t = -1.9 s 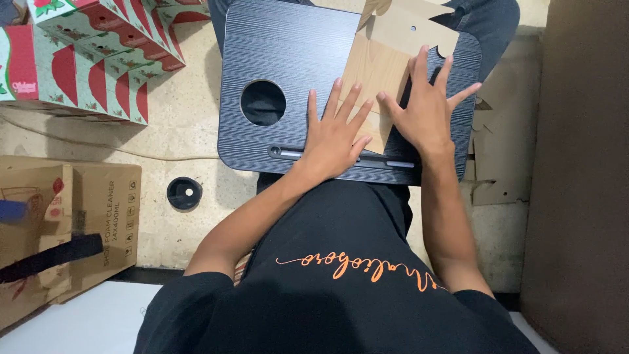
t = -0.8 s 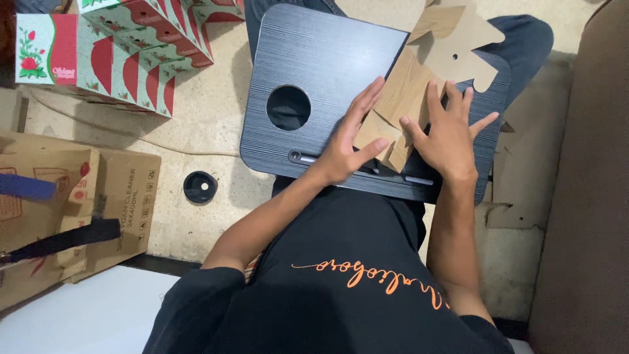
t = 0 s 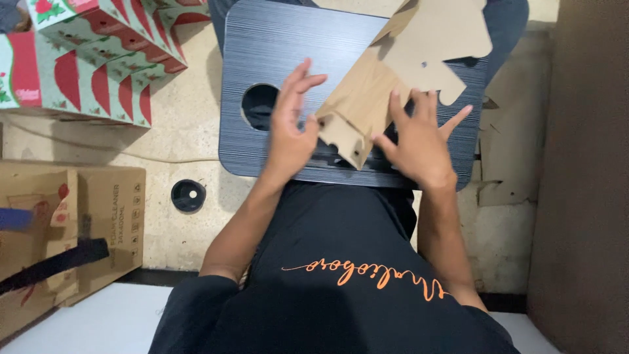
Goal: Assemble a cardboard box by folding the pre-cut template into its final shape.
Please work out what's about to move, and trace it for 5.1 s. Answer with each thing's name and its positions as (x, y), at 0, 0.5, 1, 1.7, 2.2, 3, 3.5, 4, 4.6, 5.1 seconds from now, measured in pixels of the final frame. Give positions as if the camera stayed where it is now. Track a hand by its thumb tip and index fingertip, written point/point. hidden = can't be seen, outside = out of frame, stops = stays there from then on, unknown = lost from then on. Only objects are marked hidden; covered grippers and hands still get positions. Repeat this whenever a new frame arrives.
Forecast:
wood-grain cardboard box template: (398, 71) (393, 84) (392, 85) (380, 101) stops
left hand: (312, 116)/(325, 79) (393, 192)/(414, 153) (377, 174)/(388, 135) (391, 159)/(394, 106) (387, 141)/(386, 111) (388, 147)/(387, 104) (384, 133)/(382, 101) (385, 137)/(387, 92) (389, 136)/(392, 122) (387, 136)/(391, 122)
right hand: (374, 135)/(393, 94) (388, 133)/(393, 102) (398, 149)/(432, 106) (454, 137)/(431, 117) (500, 141)/(434, 130) (420, 140)/(418, 134) (427, 142)/(425, 152) (401, 147)/(395, 132) (415, 140)/(409, 126) (397, 154)/(393, 144)

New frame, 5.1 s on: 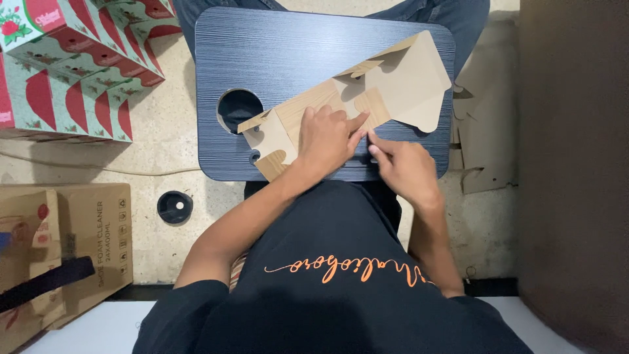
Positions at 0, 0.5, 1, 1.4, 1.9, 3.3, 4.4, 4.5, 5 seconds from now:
wood-grain cardboard box template: (350, 100) (350, 100) (350, 100) (350, 99) (337, 105) (326, 77) (322, 75) stops
left hand: (363, 132)/(365, 118) (364, 134)/(365, 121) (363, 132)/(365, 121) (357, 132)/(365, 116) (371, 143)/(381, 128) (358, 127)/(354, 125) (360, 136)/(376, 110) (380, 141)/(377, 109) (388, 144)/(375, 104)
right hand: (373, 149)/(370, 140) (402, 131)/(397, 114) (416, 120)/(410, 102) (431, 111)/(432, 95) (400, 138)/(405, 126) (395, 106)/(414, 74) (403, 138)/(403, 104) (401, 139)/(403, 103) (396, 137)/(402, 101)

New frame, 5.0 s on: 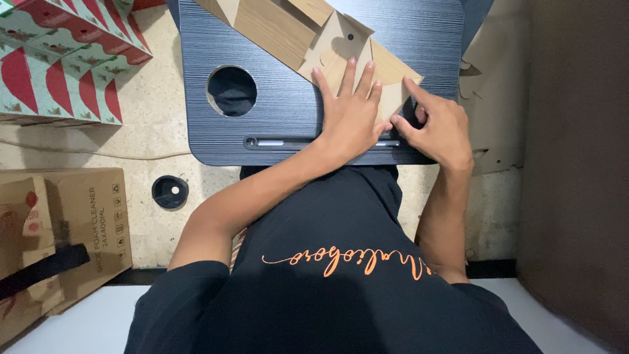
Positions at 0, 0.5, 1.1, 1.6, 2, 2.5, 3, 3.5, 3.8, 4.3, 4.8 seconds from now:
wood-grain cardboard box template: (320, 47) (322, 48) (321, 48) (322, 44) (333, 37) (339, 40) (341, 60) (362, 64) (370, 71) stops
left hand: (389, 126)/(376, 82) (386, 126)/(380, 79) (385, 129)/(380, 81) (391, 129)/(385, 82) (367, 126)/(380, 106) (288, 51)/(268, 13) (294, 58)/(284, 64) (314, 89)/(313, 87) (320, 90)/(321, 90) stops
right hand: (398, 118)/(405, 79) (410, 92)/(432, 61) (421, 70)/(436, 47) (408, 85)/(420, 70) (441, 53)/(449, 39) (354, 124)/(355, 107) (366, 106)/(357, 100) (382, 102)/(369, 106) (380, 104)/(371, 100) (380, 105)/(380, 92) (380, 105)/(380, 93)

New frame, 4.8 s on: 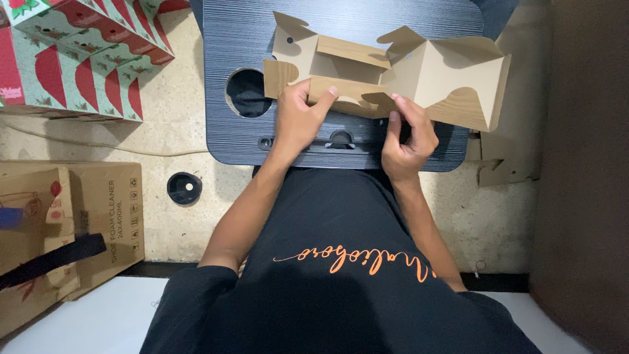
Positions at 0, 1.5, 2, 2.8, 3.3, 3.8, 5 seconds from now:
wood-grain cardboard box template: (385, 77) (396, 74) (401, 77) (401, 79) (412, 79) (390, 46) (363, 44)
left hand: (332, 90)/(333, 95) (309, 82)/(277, 49) (340, 94)/(330, 73) (344, 98)/(344, 78) (348, 103)/(365, 91) (386, 155)/(403, 119) (365, 70)/(368, 68)
right hand: (395, 109)/(396, 96) (396, 108)/(391, 98) (390, 109)/(381, 103) (384, 113)/(373, 107) (382, 114)/(368, 111) (375, 125)/(402, 89) (391, 117)/(389, 118)

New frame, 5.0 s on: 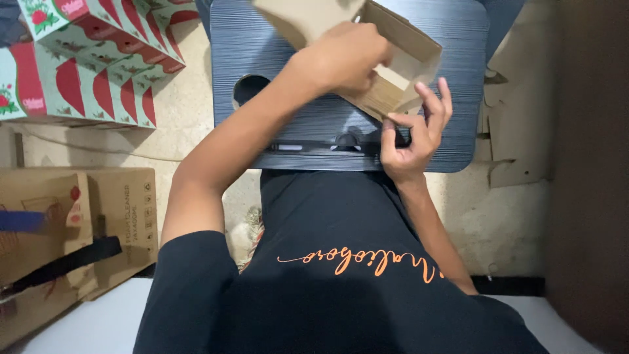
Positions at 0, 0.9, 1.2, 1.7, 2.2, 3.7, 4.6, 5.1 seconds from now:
wood-grain cardboard box template: (364, 47) (347, 62) (346, 58) (359, 59) (363, 57) (371, 48) (385, 33) (383, 42)
left hand: (367, 73)/(371, 71) (366, 109)/(376, 115) (378, 117)/(375, 114) (339, 97)/(349, 102) (341, 94)/(352, 99) (357, 124)/(343, 97) (340, 5)/outside (358, 40)/outside
right hand: (393, 119)/(390, 120) (403, 125)/(404, 104) (400, 124)/(394, 126) (408, 130)/(401, 133) (398, 131)/(394, 130) (413, 127)/(420, 91) outside (435, 7)/outside

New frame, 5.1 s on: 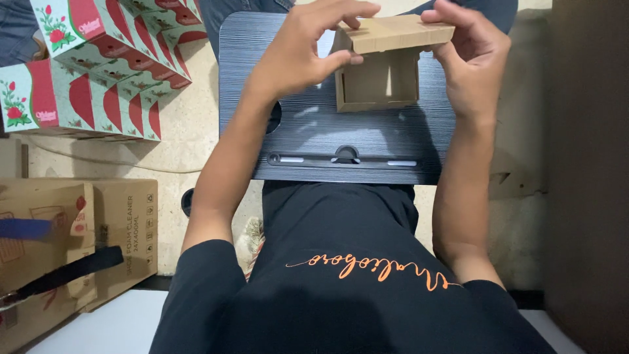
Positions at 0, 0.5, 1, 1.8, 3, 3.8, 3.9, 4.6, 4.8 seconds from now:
left hand: (360, 57)/(375, 11) (363, 47)/(370, 34) (361, 54)/(370, 36) (360, 55)/(369, 37) (346, 75)/(349, 69) (340, 80)/(338, 77) (337, 79)/(337, 77) (337, 83)/(337, 84) (340, 85)/(339, 82)
right hand: (430, 28)/(435, 8) (439, 23)/(437, 7) (442, 27)/(439, 10) (437, 46)/(432, 28) (403, 83)/(405, 75) (396, 99)/(398, 90) stops

